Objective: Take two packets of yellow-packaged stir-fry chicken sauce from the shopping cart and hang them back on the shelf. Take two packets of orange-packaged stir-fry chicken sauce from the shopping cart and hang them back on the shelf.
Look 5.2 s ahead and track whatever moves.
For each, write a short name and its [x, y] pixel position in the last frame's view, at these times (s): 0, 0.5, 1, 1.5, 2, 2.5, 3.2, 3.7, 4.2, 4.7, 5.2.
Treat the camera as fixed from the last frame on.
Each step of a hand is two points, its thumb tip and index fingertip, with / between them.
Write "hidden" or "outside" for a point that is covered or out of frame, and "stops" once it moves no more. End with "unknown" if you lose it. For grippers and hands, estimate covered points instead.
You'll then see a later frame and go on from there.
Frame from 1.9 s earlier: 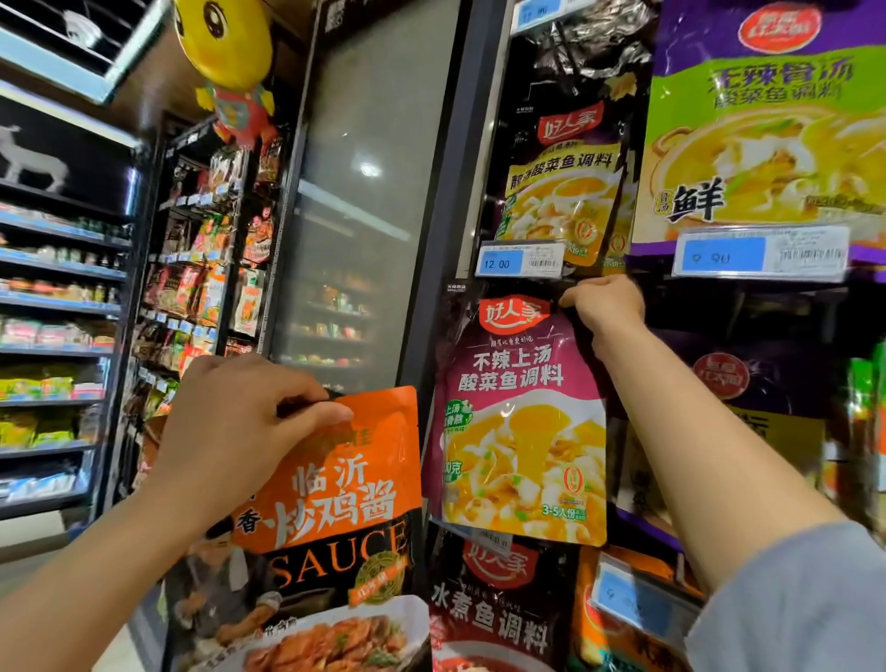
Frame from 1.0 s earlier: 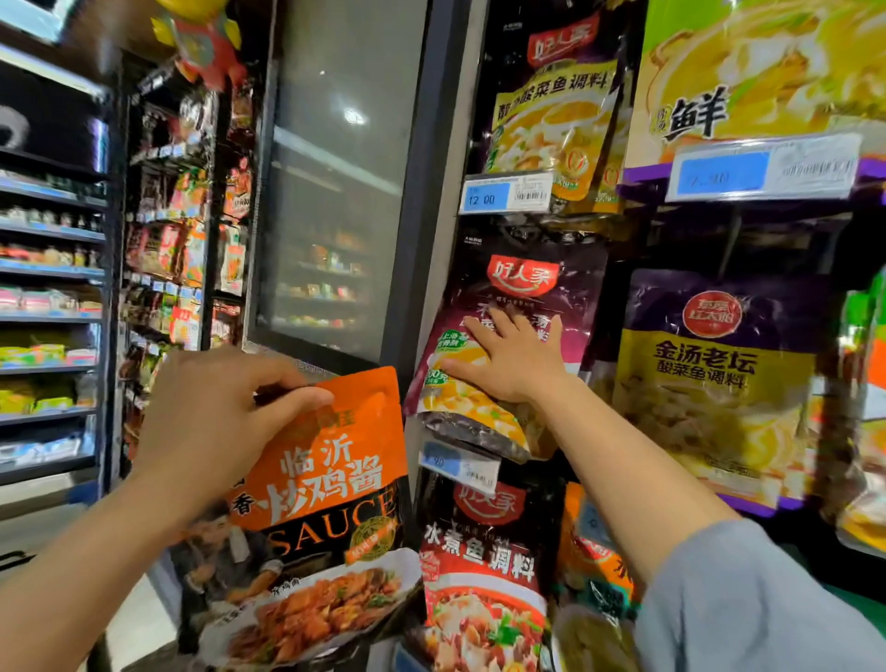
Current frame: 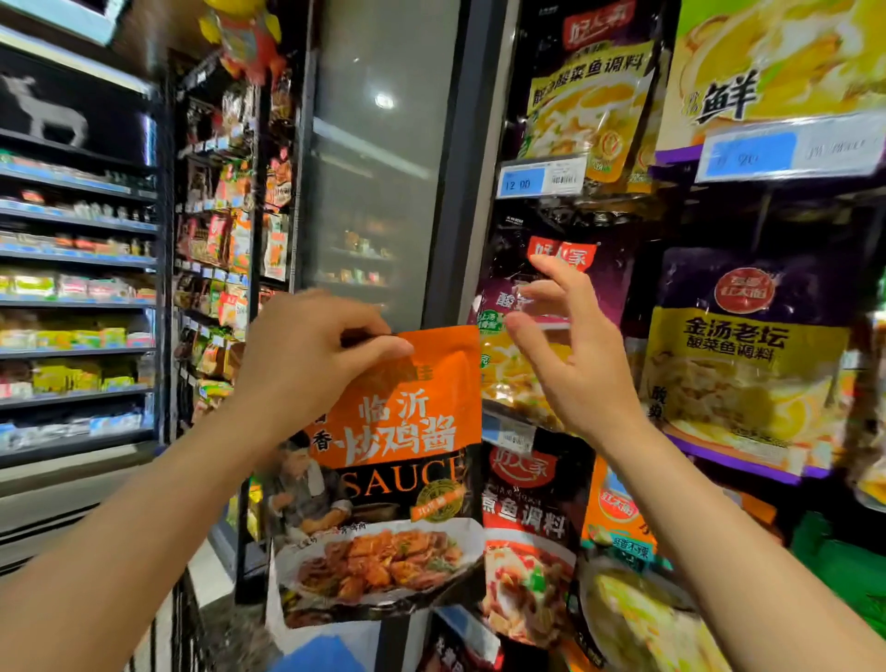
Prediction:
orange stir-fry chicken sauce packet: [381, 478] outside hidden hidden hidden hidden hidden hidden hidden hidden hidden
left hand: [416, 339]/[398, 346] [688, 412]/[662, 363] outside unknown
right hand: [502, 310]/[524, 248] [811, 408]/[809, 368] unknown

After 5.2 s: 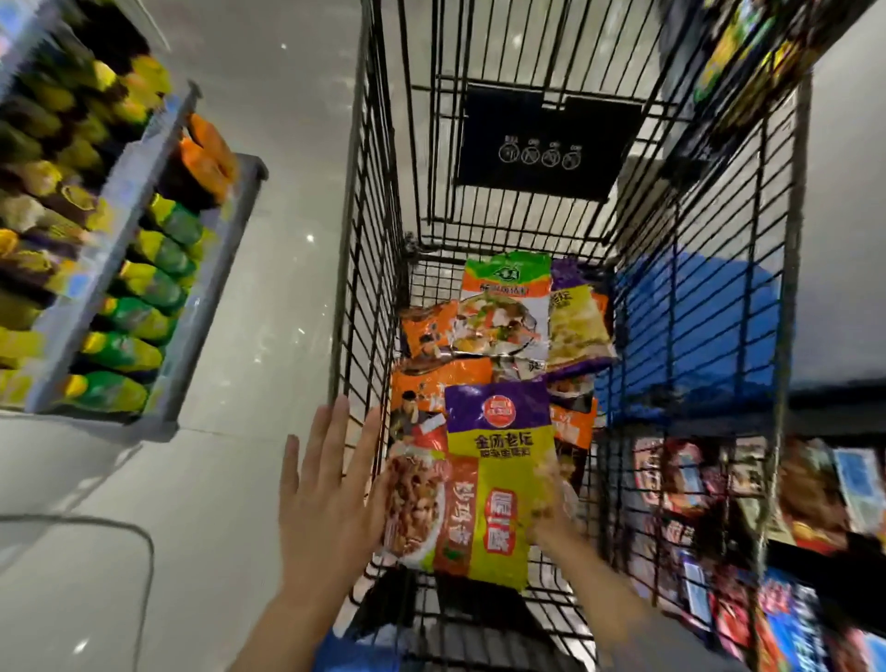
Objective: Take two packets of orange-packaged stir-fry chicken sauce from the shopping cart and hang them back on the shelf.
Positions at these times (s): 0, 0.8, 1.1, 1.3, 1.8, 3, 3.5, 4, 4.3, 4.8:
yellow stir-fry chicken sauce packet: [454, 513] [456, 452] [461, 459] [468, 475] [471, 473] [612, 542] [585, 420] [587, 396] [589, 396] [600, 391]
purple and yellow fish seasoning packet: [501, 441] [519, 496] [526, 511] [530, 531] [534, 531] hidden hidden hidden hidden hidden
green and white fish seasoning packet: [503, 308] [503, 308] [503, 308] [503, 308] [503, 308] [503, 308] [503, 308] [503, 308] [503, 308] [522, 324]
left hand: [383, 471]/[370, 411] [382, 478]/[372, 419] [385, 483]/[379, 426] [394, 492]/[386, 434] [398, 498]/[394, 441] [437, 498]/[446, 444] [480, 380]/[467, 367] [478, 343]/[468, 322] [543, 332]/[529, 293] [557, 327]/[561, 292]
right hand: [520, 530]/[537, 510] [505, 405]/[508, 381] [509, 414]/[508, 383] [523, 432]/[517, 418] [528, 429]/[531, 418] [652, 558]/[653, 564] [615, 402]/[601, 383] [604, 376]/[606, 370] [605, 380]/[605, 372] [630, 371]/[618, 363]

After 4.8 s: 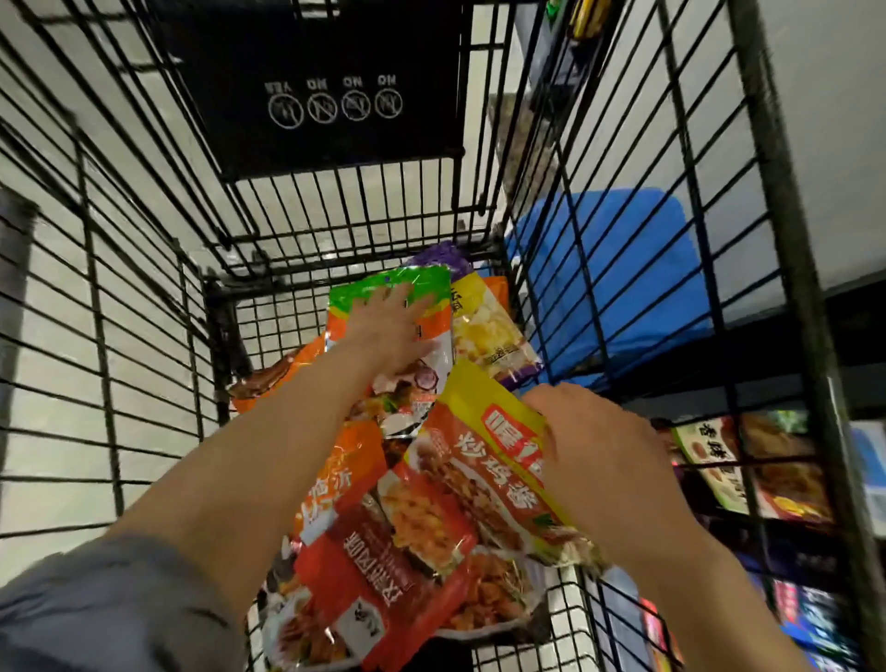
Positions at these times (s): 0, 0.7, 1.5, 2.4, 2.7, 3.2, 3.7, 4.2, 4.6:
yellow stir-fry chicken sauce packet: [496, 468] [494, 453] [494, 452] outside outside outside outside outside outside
purple and yellow fish seasoning packet: [485, 321] [448, 331] [442, 343] [453, 455] hidden hidden hidden hidden hidden
green and white fish seasoning packet: [390, 346] [351, 360] [348, 387] [477, 472] [452, 592] [444, 582] [435, 555] [391, 533] [457, 524]
left hand: [438, 338]/[433, 286] [435, 354]/[443, 335] [374, 295]/[380, 292] [413, 592]/[431, 556] outside outside outside outside/[353, 648] outside/[431, 631]
right hand: [535, 416]/[514, 407] [550, 403]/[528, 400] [548, 384]/[542, 384] outside outside outside outside outside outside

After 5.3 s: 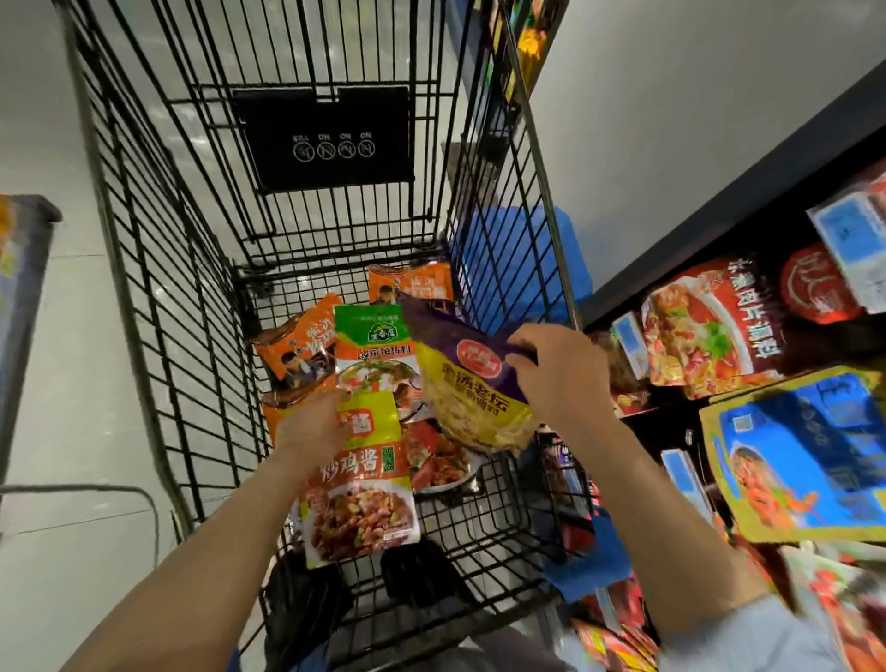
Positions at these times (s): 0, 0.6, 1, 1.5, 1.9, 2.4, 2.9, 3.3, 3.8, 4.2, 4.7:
yellow stir-fry chicken sauce packet: [357, 478] [363, 473] [381, 360] [379, 363] [378, 368] [385, 397] [354, 412] [242, 419] hidden hidden hidden
purple and yellow fish seasoning packet: [471, 377] [469, 375] [478, 367] [474, 365] [471, 369] [472, 388] [505, 433] outside hidden hidden hidden
green and white fish seasoning packet: [377, 360] [377, 360] [377, 360] [387, 355] [397, 351] [411, 344] [439, 363] [521, 416] hidden hidden hidden
left hand: [349, 418]/[347, 394] [359, 406]/[368, 401] [389, 294]/[395, 293] [373, 303]/[371, 292] [359, 313]/[360, 315] [364, 365]/[361, 361] [345, 371]/[337, 374] [311, 202]/[268, 170] unknown
right hand: [510, 347]/[510, 338] [524, 358]/[521, 361] [528, 362]/[526, 363] [531, 364]/[523, 356] [517, 366]/[512, 360] [513, 399]/[510, 386] [555, 391]/[568, 391] unknown

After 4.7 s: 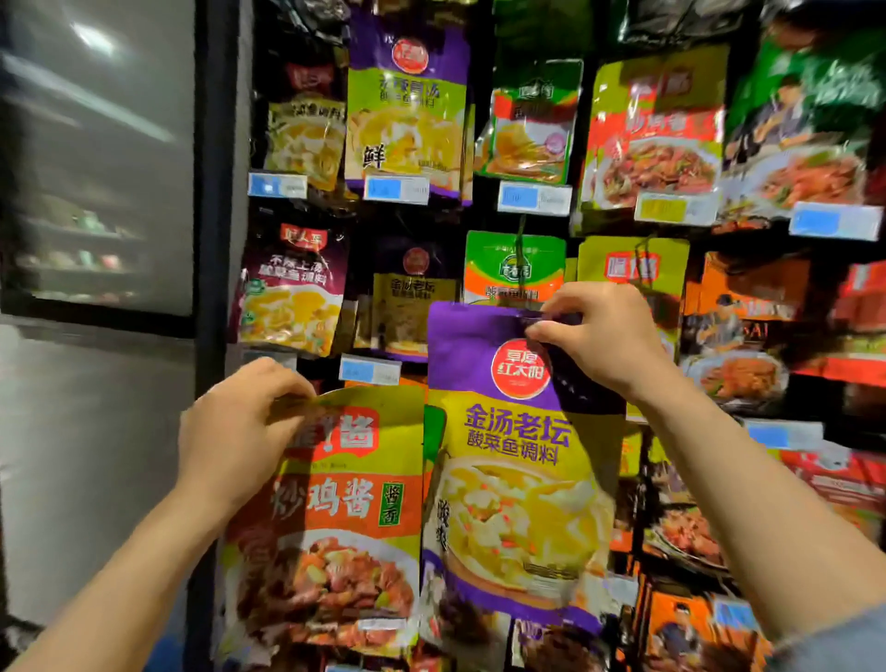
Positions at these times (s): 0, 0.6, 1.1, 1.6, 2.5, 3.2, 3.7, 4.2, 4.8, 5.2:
yellow stir-fry chicken sauce packet: [330, 513] [269, 394] [255, 361] [246, 347] [258, 358] [257, 370] [261, 372] [258, 393] [323, 383] [374, 354]
purple and yellow fish seasoning packet: [523, 464] [415, 336] [380, 318] [380, 302] [387, 300] [394, 307] [390, 297] [404, 297] [408, 267] [408, 267]
green and white fish seasoning packet: [432, 436] [355, 340] [327, 334] [320, 317] [333, 327] [330, 342] [332, 339] [328, 388] [394, 368] [508, 384]
left hand: [305, 413]/[313, 401] [243, 321]/[265, 302] [236, 300]/[249, 291] [244, 281]/[248, 277] [255, 294]/[255, 289] [256, 318]/[256, 310] [252, 304]/[254, 297] [253, 319]/[252, 312] [320, 299]/[315, 291] [368, 289]/[369, 280]
right hand: [524, 323]/[538, 315] [419, 221]/[433, 222] [398, 224]/[407, 228] [402, 211]/[405, 201] [400, 203]/[403, 193] [415, 227]/[433, 233] [359, 303]/[357, 279] [379, 325]/[378, 295] [387, 326]/[388, 332] [522, 303]/[517, 303]

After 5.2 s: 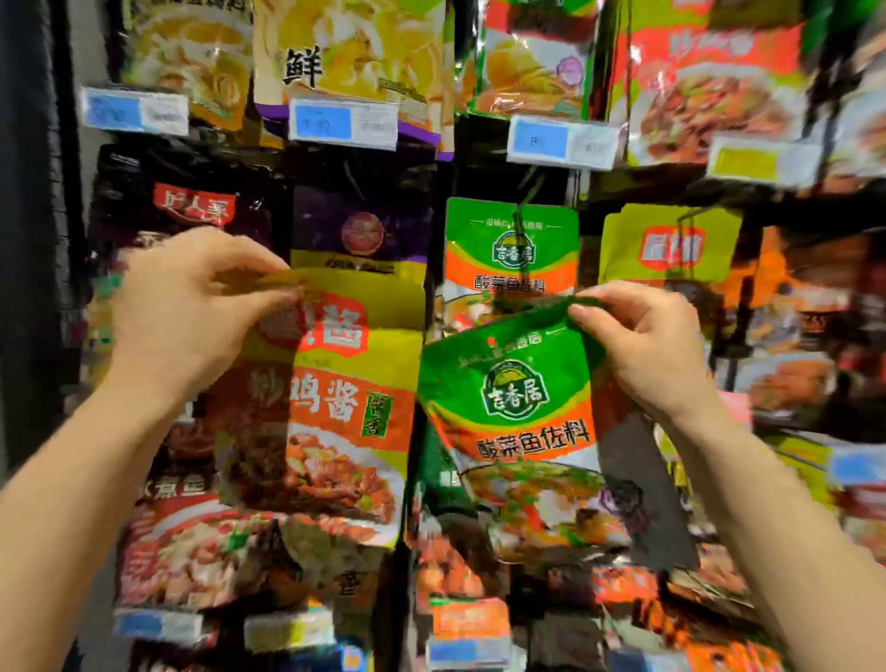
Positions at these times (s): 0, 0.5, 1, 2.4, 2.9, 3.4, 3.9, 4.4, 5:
yellow stir-fry chicken sauce packet: [321, 409] [367, 402] [340, 375] [378, 401] [381, 422] [556, 430] [771, 425] [724, 313] [726, 305]
green and white fish seasoning packet: [547, 436] [587, 411] [521, 299] [515, 288] [522, 293] [509, 289] stops
left hand: [303, 289]/[305, 273] [336, 297]/[329, 279] [319, 238]/[326, 221] [371, 288]/[366, 284] [374, 307]/[372, 293] [552, 295]/[537, 277] [684, 375]/[636, 304] [716, 332]/[655, 246] [735, 311]/[661, 234]
right hand: [568, 307]/[561, 307] [659, 239]/[645, 255] [608, 177]/[602, 185] [508, 277]/[548, 210] [486, 298]/[504, 242] [588, 406]/[620, 318] [826, 366]/outside [762, 266]/[797, 210] [761, 259]/[774, 208]

